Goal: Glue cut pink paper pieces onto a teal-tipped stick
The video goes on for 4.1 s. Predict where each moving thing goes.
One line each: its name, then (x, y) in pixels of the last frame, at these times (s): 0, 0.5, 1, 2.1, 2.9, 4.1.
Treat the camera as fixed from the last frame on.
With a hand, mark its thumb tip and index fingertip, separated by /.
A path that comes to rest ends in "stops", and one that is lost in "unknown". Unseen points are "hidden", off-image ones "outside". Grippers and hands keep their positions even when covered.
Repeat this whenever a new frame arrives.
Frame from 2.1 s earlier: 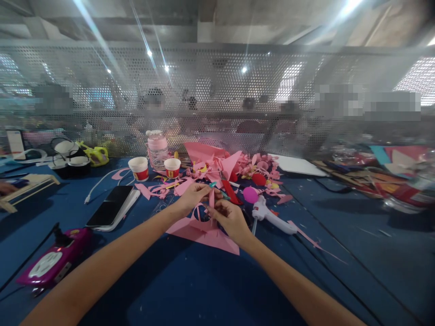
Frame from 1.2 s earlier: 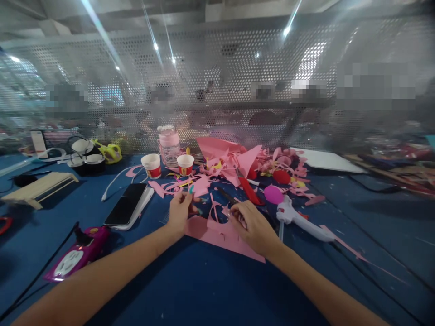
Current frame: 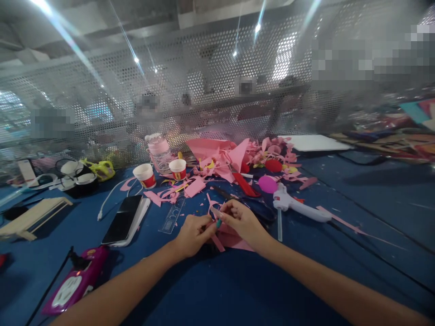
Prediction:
narrow pink paper strip: (215, 214) (218, 221) (227, 202) (215, 217) (216, 219) (212, 215)
left hand: (217, 222)/(211, 238) (219, 232)/(224, 236) (213, 215)/(215, 223) (214, 215)/(213, 232) (213, 214)/(208, 231) (211, 209)/(205, 226)
right hand: (217, 211)/(221, 213) (221, 211)/(228, 210) (237, 192)/(242, 192) (217, 215)/(211, 209) (219, 211)/(223, 214) (223, 174)/(223, 160)

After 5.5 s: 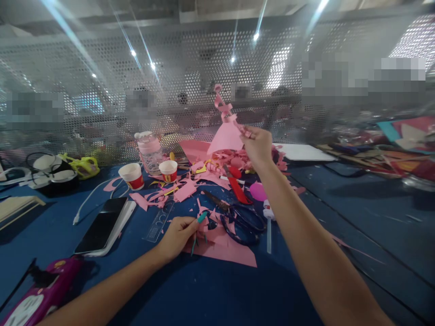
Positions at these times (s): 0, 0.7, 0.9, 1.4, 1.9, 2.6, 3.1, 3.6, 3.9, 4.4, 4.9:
large pink paper offcut: (226, 138) (251, 148) (260, 164) (236, 151) (230, 153) (224, 154) (232, 149) (225, 151) (230, 158) (234, 160) (234, 160)
narrow pink paper strip: (203, 222) (203, 223) (203, 224) (203, 224) (203, 224) (203, 224) (203, 224) (203, 224) (200, 220) (183, 202) (193, 204)
left hand: (203, 218)/(196, 238) (203, 219)/(195, 238) (202, 219)/(194, 238) (202, 220)/(194, 240) (202, 221)/(194, 240) (203, 220)/(194, 241) (203, 220)/(195, 239) (203, 219)/(199, 231) (202, 216)/(202, 223) (185, 204)/(187, 214) (191, 207)/(190, 217)
right hand: (243, 135)/(239, 127) (224, 155)/(226, 137) (223, 164)/(225, 147) (221, 182)/(223, 168) (214, 180)/(220, 172) (230, 157)/(226, 155) (237, 143)/(235, 139) (233, 138)/(227, 129) (235, 140)/(228, 127) (181, 201)/(186, 199) (196, 206)/(206, 199)

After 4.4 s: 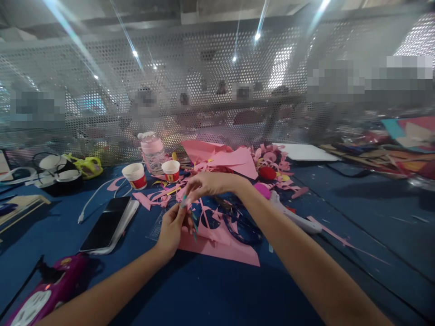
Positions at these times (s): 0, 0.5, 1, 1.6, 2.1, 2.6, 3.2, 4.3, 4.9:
narrow pink paper strip: (186, 201) (196, 203) (203, 199) (211, 165) (207, 167) hidden hidden hidden hidden
left hand: (189, 203)/(190, 213) (194, 207)/(193, 217) (194, 207)/(192, 218) (182, 201)/(193, 202) (181, 200)/(194, 201) (175, 197)/(201, 199) (178, 199)/(212, 211) (184, 202)/(212, 209) (186, 203)/(216, 211)
right hand: (185, 201)/(189, 198) (199, 206)/(209, 199) (206, 194)/(216, 192) (215, 161)/(216, 164) (211, 166)/(210, 165) (200, 144)/(203, 156) (203, 225)/(211, 234) (212, 222)/(212, 236) (213, 221)/(215, 239)

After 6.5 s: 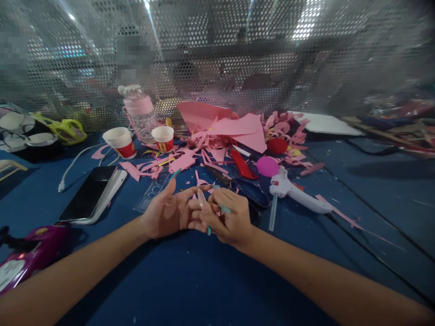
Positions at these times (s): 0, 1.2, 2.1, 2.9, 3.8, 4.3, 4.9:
right hand: (204, 204)/(214, 218) (203, 201)/(211, 220) (207, 197)/(213, 216) (205, 199)/(217, 218) (202, 192)/(207, 219) (204, 196)/(208, 210) (206, 192)/(208, 208)

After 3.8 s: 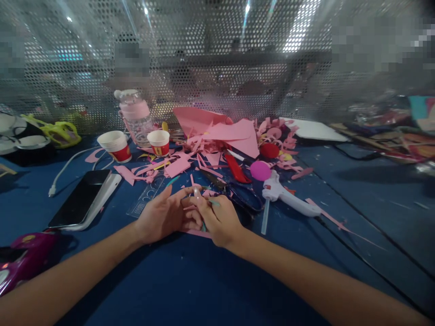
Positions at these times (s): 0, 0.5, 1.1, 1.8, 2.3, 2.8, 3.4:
left hand: (177, 183)/(203, 186) (177, 183)/(203, 184) (177, 182)/(202, 188) (168, 179)/(188, 181) (168, 183)/(168, 181) (166, 178)/(153, 160) (170, 187)/(180, 176)
right hand: (196, 196)/(201, 224) (198, 200)/(202, 214) (200, 196)/(202, 212) (188, 212)/(201, 224) (198, 203)/(202, 204) (200, 200)/(204, 200) (202, 198)/(205, 199)

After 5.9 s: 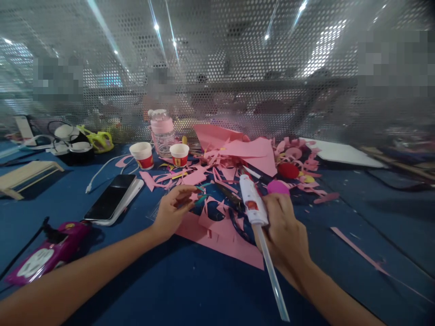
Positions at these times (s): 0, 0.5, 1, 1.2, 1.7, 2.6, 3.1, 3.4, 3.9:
white hot glue gun: (254, 204) (255, 204) (255, 202) (257, 202) (251, 201) (242, 206) (247, 206) (247, 206) (251, 204)
small round pink paper piece: (194, 197) (199, 201) (181, 242) (163, 271) hidden hidden (189, 194) (183, 189) (179, 205)
left hand: (196, 201)/(196, 190) (200, 205)/(203, 196) (206, 210)/(208, 209) (200, 199)/(207, 197) (168, 272)/(182, 245) (189, 198)/(184, 196) (189, 197)/(184, 196) (185, 192)/(179, 190) (177, 185)/(186, 208)
right hand: (256, 214)/(257, 203) (257, 214)/(256, 203) (256, 213)/(255, 205) (256, 212)/(255, 204) (252, 212)/(251, 205) (243, 214)/(242, 211) (248, 215)/(246, 211) (249, 215)/(246, 212) (253, 214)/(250, 213)

